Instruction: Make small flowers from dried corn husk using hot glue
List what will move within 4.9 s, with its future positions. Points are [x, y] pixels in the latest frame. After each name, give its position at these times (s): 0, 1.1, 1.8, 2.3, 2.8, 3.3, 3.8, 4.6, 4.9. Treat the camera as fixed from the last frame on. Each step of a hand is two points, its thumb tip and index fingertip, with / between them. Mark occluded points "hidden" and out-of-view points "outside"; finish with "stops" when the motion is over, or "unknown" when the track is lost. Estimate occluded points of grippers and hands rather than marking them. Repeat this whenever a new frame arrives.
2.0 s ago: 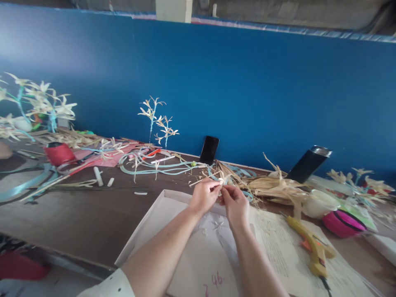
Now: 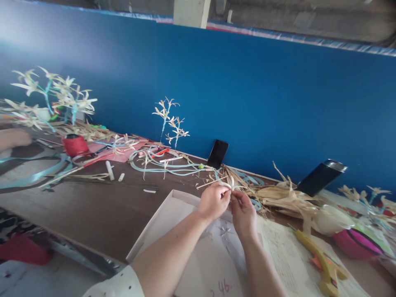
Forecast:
left hand: [229, 192]/[231, 198] [234, 197]/[236, 200] [235, 195]/[238, 196] [234, 193]/[237, 193] [232, 199]/[235, 195] [229, 199]/[237, 194] [227, 199]/[236, 194] [232, 201]/[241, 194] [234, 203]/[242, 192]
right hand: [232, 195]/[231, 194] [239, 198]/[235, 193] [239, 199]/[233, 193] [235, 197]/[234, 192] [236, 195]/[236, 192] [237, 194]/[237, 195] [236, 196]/[236, 196] [241, 196]/[241, 196] [241, 196]/[242, 197]

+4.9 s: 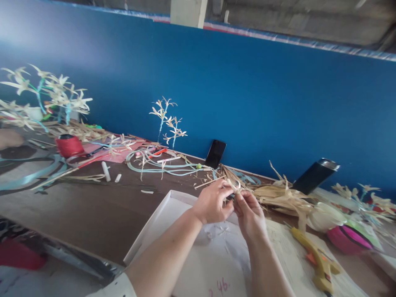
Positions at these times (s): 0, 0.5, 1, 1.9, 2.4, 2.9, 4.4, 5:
small corn husk flower: [237, 188] [242, 189] [234, 191] [233, 191] [242, 187] [237, 189] [229, 192] [232, 189]
left hand: [232, 202]/[239, 191] [236, 201]/[232, 175] [223, 181]/[227, 178] [223, 184]/[226, 177] [222, 179]/[225, 182] [226, 185]/[226, 188] [223, 181]/[224, 185] [229, 189]/[228, 180]
right hand: [239, 195]/[239, 196] [244, 196]/[244, 197] [236, 198]/[237, 198] [236, 197]/[236, 196] [243, 195]/[244, 192] [239, 195]/[240, 192] [231, 199]/[231, 196] [233, 197]/[232, 194]

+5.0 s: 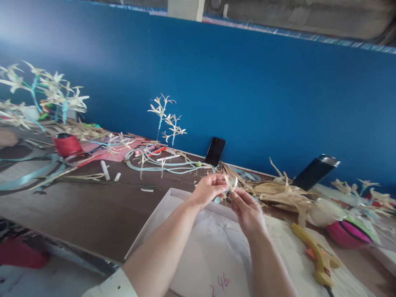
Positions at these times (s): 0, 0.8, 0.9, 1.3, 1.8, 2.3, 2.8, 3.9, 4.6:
small corn husk flower: [233, 186] [234, 184] [234, 184] [233, 185] [232, 185] [237, 186] [241, 186] [236, 185] [238, 186]
left hand: [229, 186]/[228, 177] [231, 186]/[227, 174] [231, 186]/[226, 173] [231, 186]/[227, 174] [230, 186]/[226, 173] [234, 186]/[229, 174] [238, 187]/[234, 174] [237, 190]/[236, 188] [238, 190]/[240, 187]
right hand: [234, 194]/[233, 191] [235, 192]/[235, 189] [235, 192]/[236, 189] [234, 192]/[234, 187] [234, 193]/[232, 191] [237, 192]/[235, 190] [241, 191]/[239, 190] [237, 191]/[234, 188] [241, 193]/[237, 188]

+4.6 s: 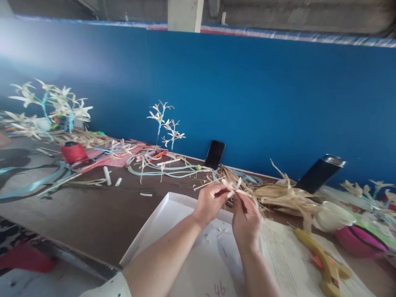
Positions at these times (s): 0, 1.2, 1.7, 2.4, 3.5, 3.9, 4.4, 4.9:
left hand: [234, 193]/[235, 190] [230, 194]/[232, 197] [227, 195]/[230, 198] [226, 196]/[228, 202] [227, 195]/[230, 196] [227, 195]/[231, 196] [227, 196]/[230, 199] [229, 196]/[233, 195]

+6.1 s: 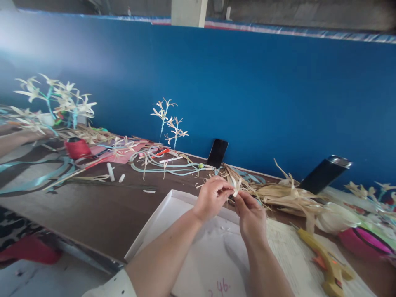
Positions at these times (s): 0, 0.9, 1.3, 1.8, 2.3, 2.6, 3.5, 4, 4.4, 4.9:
small corn husk flower: [236, 189] [233, 188] [235, 188] [235, 189] [235, 188] [235, 188] [241, 189] stops
left hand: [233, 190]/[235, 189] [231, 192]/[233, 191] [228, 189]/[231, 182] [240, 195]/[237, 183] [234, 191]/[235, 190] [235, 192]/[235, 192] [240, 196]/[240, 185] [236, 196]/[242, 194] [241, 200]/[244, 185] [235, 193]/[237, 191]

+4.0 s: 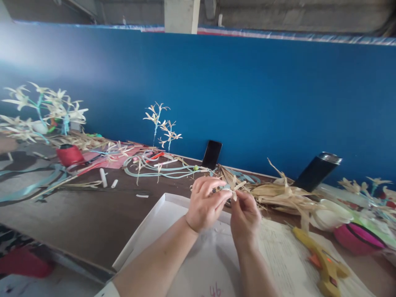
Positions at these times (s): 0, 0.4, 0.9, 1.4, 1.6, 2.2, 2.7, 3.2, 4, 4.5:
small corn husk flower: [233, 189] [235, 188] [233, 189] [231, 190] [232, 190] [233, 191] [231, 190] [230, 189] [225, 183] [225, 184]
left hand: [226, 196]/[232, 194] [231, 200]/[233, 185] [226, 194]/[227, 191] [225, 192]/[227, 190] [225, 193]/[228, 191] [226, 195]/[232, 193] [227, 194]/[230, 194] [226, 193]/[228, 192] stops
right hand: [234, 196]/[234, 193] [234, 195]/[234, 194] [233, 196]/[232, 192] [233, 196]/[231, 193] [233, 197]/[230, 193] [234, 197]/[231, 193] [234, 197]/[230, 193] [233, 198]/[230, 191] [231, 195]/[233, 186] [225, 194]/[223, 193]

